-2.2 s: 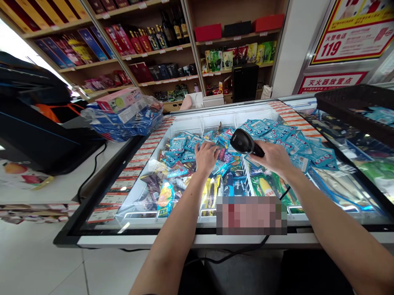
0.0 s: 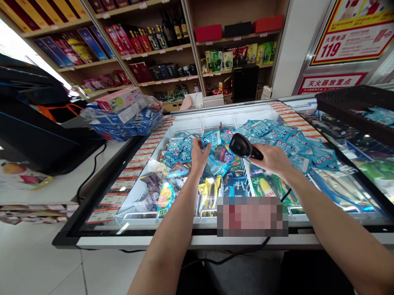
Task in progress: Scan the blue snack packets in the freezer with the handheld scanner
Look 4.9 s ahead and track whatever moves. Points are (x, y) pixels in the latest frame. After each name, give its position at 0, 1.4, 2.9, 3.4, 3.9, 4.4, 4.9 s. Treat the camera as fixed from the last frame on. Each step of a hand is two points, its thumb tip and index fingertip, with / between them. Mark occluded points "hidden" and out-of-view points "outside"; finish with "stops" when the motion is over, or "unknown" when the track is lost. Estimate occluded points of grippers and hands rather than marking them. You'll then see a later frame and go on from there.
black handheld barcode scanner: (244, 147) (241, 150) (249, 141) (262, 135) (273, 133) (273, 137) (275, 142)
blue snack packet: (212, 138) (218, 142) (204, 143) hidden hidden hidden hidden
left hand: (210, 144)/(205, 140) (213, 145)/(209, 142) (215, 149)/(215, 147) (222, 150)/(223, 144) (229, 154)/(232, 148) (238, 149)/(239, 144) (252, 143)/(245, 137)
right hand: (250, 157)/(251, 149) (248, 161)/(247, 150) (255, 153)/(257, 143) (265, 147)/(269, 139) (278, 145)/(281, 137) (279, 150)/(280, 140) (281, 153)/(282, 143)

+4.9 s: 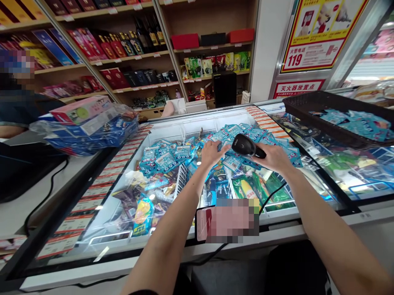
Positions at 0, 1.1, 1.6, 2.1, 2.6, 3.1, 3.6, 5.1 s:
black handheld barcode scanner: (246, 147) (237, 150) (232, 154) (233, 154) (231, 155) (231, 154) (231, 155) (241, 145)
blue snack packet: (222, 143) (203, 148) (210, 152) (209, 149) (209, 145) (209, 146) (210, 147) hidden
left hand: (228, 148)/(222, 143) (200, 147)/(198, 141) (207, 152)/(205, 142) (205, 150)/(204, 140) (206, 151)/(201, 138) (206, 150)/(208, 140) (206, 151)/(208, 141) (221, 160)/(215, 156)
right hand: (252, 157)/(253, 147) (247, 159)/(245, 148) (241, 162)/(239, 151) (242, 163)/(240, 152) (241, 163)/(239, 151) (240, 163)/(238, 153) (240, 163)/(239, 154) (247, 156)/(249, 146)

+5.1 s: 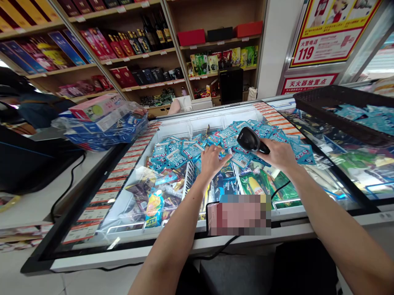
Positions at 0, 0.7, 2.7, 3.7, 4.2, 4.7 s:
black handheld barcode scanner: (251, 141) (250, 142) (246, 150) (257, 138) (254, 141) (250, 144)
blue snack packet: (227, 146) (219, 148) (207, 141) hidden hidden hidden
left hand: (230, 155)/(224, 152) (224, 153)/(218, 144) (204, 145)/(200, 142) (223, 154)/(224, 144) (226, 153)/(224, 153) (226, 157)/(222, 142)
right hand: (257, 151)/(259, 142) (256, 152)/(259, 143) (254, 159)/(253, 148) (260, 149)/(265, 142) (256, 151)/(262, 144) (256, 153)/(259, 146)

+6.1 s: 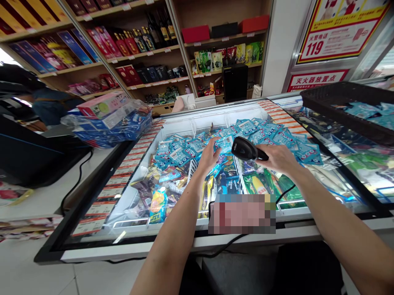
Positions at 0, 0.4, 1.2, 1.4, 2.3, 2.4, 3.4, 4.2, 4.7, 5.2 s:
blue snack packet: (224, 144) (213, 142) (195, 145) hidden hidden hidden hidden hidden hidden hidden
blue snack packet: hidden hidden hidden hidden (226, 146) (226, 146) (221, 144) (221, 143) (219, 144) (208, 145)
left hand: (221, 149)/(220, 139) (209, 146)/(206, 136) (205, 150)/(206, 147) (202, 150)/(203, 147) (223, 151)/(221, 145) (224, 151)/(220, 142) (219, 152)/(216, 140) (219, 152)/(216, 140) (218, 151)/(212, 138) (215, 152)/(218, 143)

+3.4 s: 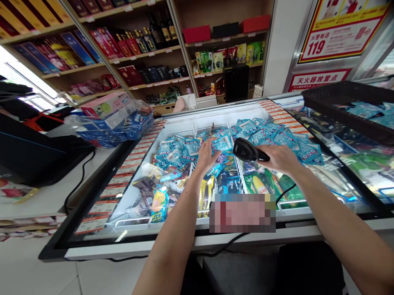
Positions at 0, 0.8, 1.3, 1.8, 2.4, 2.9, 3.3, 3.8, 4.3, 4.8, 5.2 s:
black handheld barcode scanner: (248, 151) (247, 151) (248, 151) (248, 150) (250, 150) (250, 142) (250, 132) (251, 139) (249, 140) (244, 149) (242, 155)
blue snack packet: (222, 143) (222, 143) (220, 143) (209, 145) hidden hidden hidden hidden hidden hidden hidden
blue snack packet: hidden hidden hidden hidden hidden hidden hidden (227, 132) (222, 139) (212, 143) (211, 144)
left hand: (220, 152)/(217, 140) (220, 152)/(217, 140) (219, 151)/(213, 138) (216, 152)/(219, 143) (203, 150)/(207, 144) (209, 148)/(211, 145) (217, 148)/(219, 141) (224, 141)/(226, 135) (224, 144)/(219, 137) (211, 147)/(208, 142) (209, 146)/(204, 141)
right hand: (259, 160)/(256, 149) (259, 160)/(255, 150) (259, 160)/(255, 150) (259, 161)/(256, 150) (259, 159)/(258, 148) (257, 152)/(257, 143) (256, 144)/(258, 135) (258, 148)/(259, 140) (257, 149)/(257, 141) (254, 157)/(251, 147) (253, 162)/(248, 151)

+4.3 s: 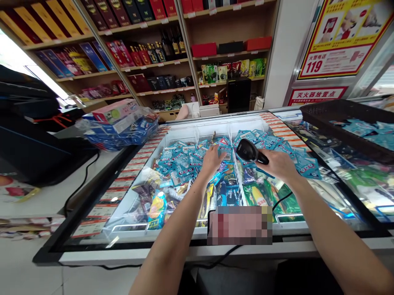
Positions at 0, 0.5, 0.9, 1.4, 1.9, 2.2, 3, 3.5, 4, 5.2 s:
black handheld barcode scanner: (250, 152) (245, 160) (243, 165) (242, 166) (240, 168) (240, 168) (242, 166) (245, 162) (265, 142) (263, 149)
blue snack packet: (223, 148) (214, 152) (213, 153) (214, 154) (214, 154) (214, 154) (206, 154) hidden hidden hidden
left hand: (226, 153)/(221, 147) (213, 156)/(210, 151) (211, 155)/(206, 150) (212, 155)/(207, 150) (212, 155)/(206, 149) (212, 155)/(206, 148) (215, 161)/(216, 152) (208, 165)/(210, 156) (222, 159)/(225, 150) (246, 151)/(244, 143)
right hand: (257, 161)/(257, 153) (254, 168)/(251, 158) (252, 173)/(248, 162) (251, 174)/(247, 164) (251, 175)/(246, 165) (251, 175)/(246, 165) (253, 173)/(248, 163) (255, 170)/(251, 160) (268, 154)/(271, 148) (267, 160)/(267, 156)

